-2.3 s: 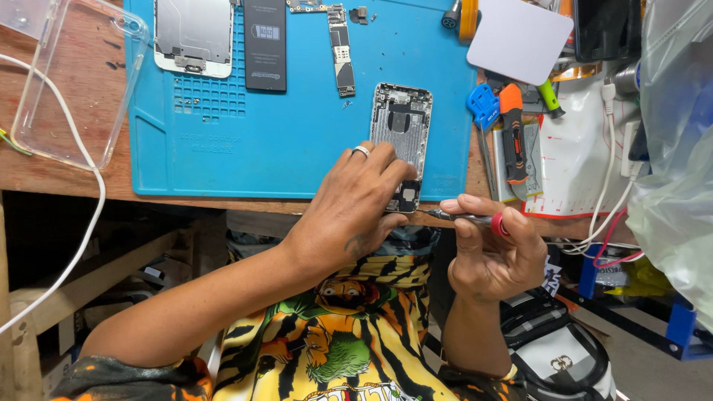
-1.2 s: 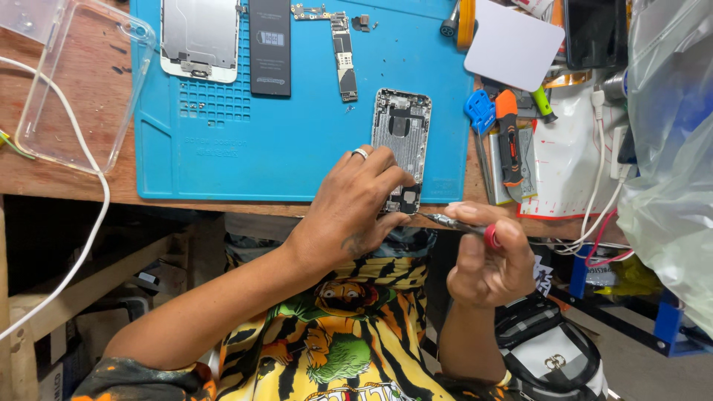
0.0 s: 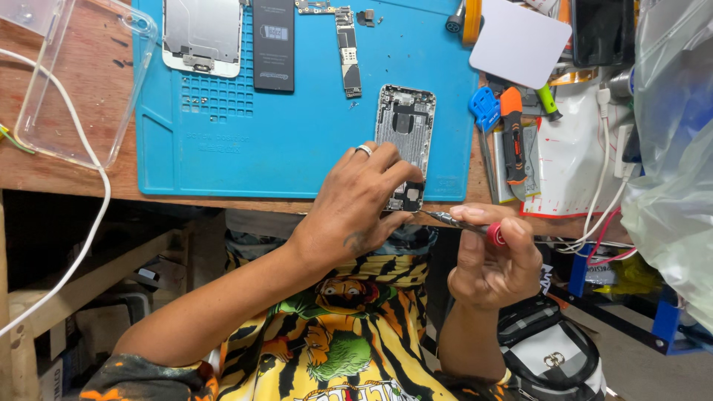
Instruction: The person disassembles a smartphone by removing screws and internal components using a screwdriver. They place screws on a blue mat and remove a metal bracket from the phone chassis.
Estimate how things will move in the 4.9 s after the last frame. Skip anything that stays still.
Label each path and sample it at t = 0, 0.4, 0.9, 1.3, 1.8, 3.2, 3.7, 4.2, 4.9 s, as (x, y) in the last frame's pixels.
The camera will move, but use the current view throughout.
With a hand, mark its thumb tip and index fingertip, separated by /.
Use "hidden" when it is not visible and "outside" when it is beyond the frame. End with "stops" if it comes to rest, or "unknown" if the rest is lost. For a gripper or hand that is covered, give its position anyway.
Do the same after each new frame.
silver screwdriver with red cap: (466, 225) (473, 220) (475, 218) (480, 219) (473, 219) (481, 210) (476, 172) (473, 171) (495, 192)
left hand: (407, 221)/(414, 184) (411, 224)/(414, 190) (413, 220)/(410, 201) stops
right hand: (468, 229)/(513, 215) (474, 227)/(525, 215) (479, 223)/(530, 210) (483, 223)/(532, 212) (477, 225)/(521, 212) (491, 215)/(541, 201) (482, 165)/(515, 138) (475, 163)/(517, 132) (500, 190)/(551, 167)

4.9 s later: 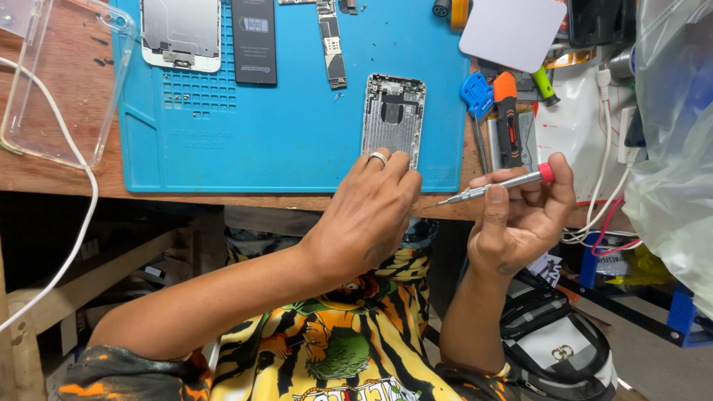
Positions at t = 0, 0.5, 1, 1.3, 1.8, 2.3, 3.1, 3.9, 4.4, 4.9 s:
left hand: (399, 209)/(404, 198) (391, 220)/(404, 201) (394, 213)/(404, 200) (393, 213)/(404, 197) (400, 201)/(410, 191) (409, 78)/(405, 75) (367, 54)/(384, 38) (389, 69)/(386, 67) (399, 220)/(410, 164) (400, 214)/(408, 173)
right hand: (498, 185)/(552, 160) (492, 192)/(546, 168) (492, 193)/(542, 168) (492, 193)/(542, 168) (490, 192)/(542, 169) (494, 192)/(543, 168) (496, 193)/(548, 164) (497, 194)/(550, 166) (494, 193)/(538, 156) (489, 192)/(533, 157)

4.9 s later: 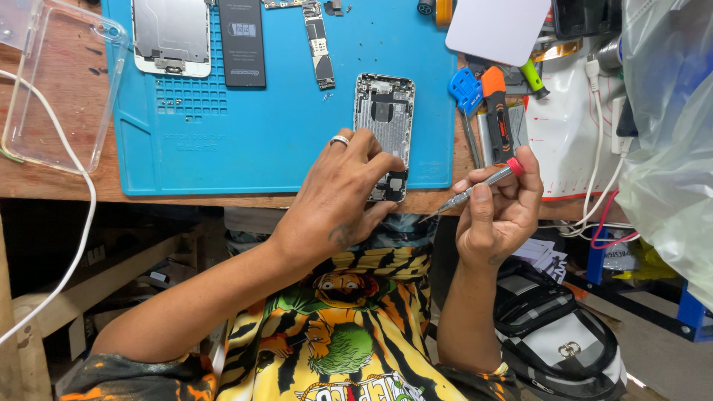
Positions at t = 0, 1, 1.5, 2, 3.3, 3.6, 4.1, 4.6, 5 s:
silver screwdriver with red cap: (477, 188) (476, 188) (450, 196) (449, 193) (456, 214) (514, 147) (453, 37) (446, 42) (471, 52)
small black speaker module: (396, 184) (395, 179) (400, 186) (400, 183) (413, 194) (456, 128) (409, 48) stops
left hand: (391, 208)/(397, 167) (395, 184)/(393, 169) (398, 171)/(396, 169) (401, 172)/(395, 168) (413, 192)/(410, 178) (389, 209)/(375, 178) (380, 209)/(364, 204) (383, 215)/(366, 211) (384, 216)/(368, 211)
right hand: (480, 184)/(522, 149) (480, 183)/(520, 150) (411, 185)/(431, 153) (414, 179)/(426, 156) (415, 205)/(415, 196) (471, 132)/(470, 133) (418, 33)/(430, 43) (415, 42)/(434, 51) (444, 38)/(456, 55)

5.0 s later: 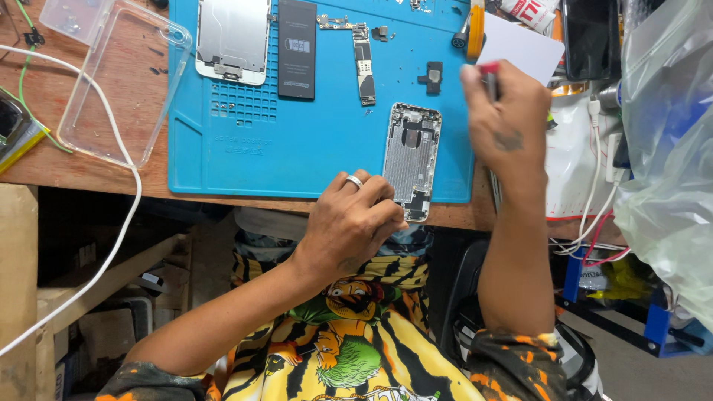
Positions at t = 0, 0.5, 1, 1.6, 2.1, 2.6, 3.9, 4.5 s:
silver phone chassis: (411, 162) (409, 159) (408, 161) (455, 166) stops
silver screwdriver with red cap: (490, 81) (460, 203) (450, 200) (493, 206) (537, 209) (525, 233) (491, 222) (487, 227)
left hand: (407, 226)/(392, 220) (387, 216)/(385, 196) (388, 224)/(390, 207) (434, 224)/(432, 206) (431, 222)/(427, 193) stops
right hand: (468, 68)/(475, 83) (438, 194)/(443, 179) (429, 194)/(443, 202) (473, 196)/(483, 205) (519, 196)/(510, 194) (512, 230)/(547, 221) (467, 219)/(505, 206) (471, 230)/(509, 220)

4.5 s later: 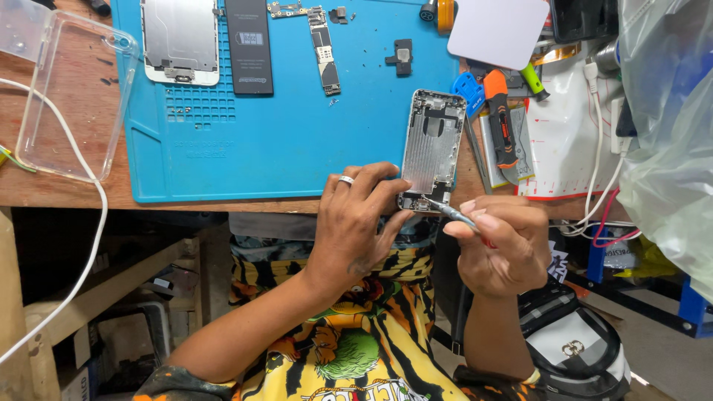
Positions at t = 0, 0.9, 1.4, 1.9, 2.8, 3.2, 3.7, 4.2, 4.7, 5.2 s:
silver screwdriver with red cap: (461, 219) (466, 212) (463, 217) (484, 217) (489, 221) (529, 215) (489, 203) (499, 206) (540, 220) (534, 220)
left hand: (407, 214)/(403, 186) (407, 214)/(403, 187) (407, 214)/(404, 186) (412, 216)/(407, 187) (408, 204)/(405, 199) (410, 205)/(402, 199) (402, 208)/(399, 201) (269, 143)/(263, 133) (268, 138)/(262, 128) (264, 135)/(257, 127)
right hand: (447, 222)/(482, 211) (477, 222)/(512, 201) (460, 223)/(496, 213) (490, 226)/(538, 212) (500, 233)/(557, 217) (546, 222)/(596, 208) (464, 195)/(485, 168) (469, 197)/(489, 178) (507, 205)/(530, 187) (502, 206)/(523, 189)

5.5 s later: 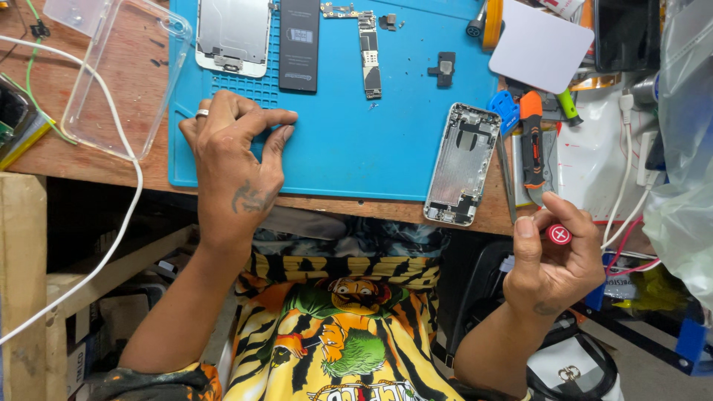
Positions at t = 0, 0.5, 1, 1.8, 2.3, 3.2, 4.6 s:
silver screwdriver with red cap: (557, 236) (553, 238) (579, 241) (503, 227) (484, 225) (469, 215) (479, 213)
left hand: (295, 132)/(291, 120) (304, 128)/(292, 125) (293, 123)/(291, 119) (432, 233)/(433, 194) (434, 226)/(433, 190) (431, 222)/(431, 191) (429, 221)/(432, 190)
right hand: (525, 219)/(547, 203) (522, 221)/(543, 205) (547, 232)/(569, 207) (484, 220)/(538, 209) (463, 217)/(502, 202) (462, 222)/(491, 194) (480, 226)/(526, 205)

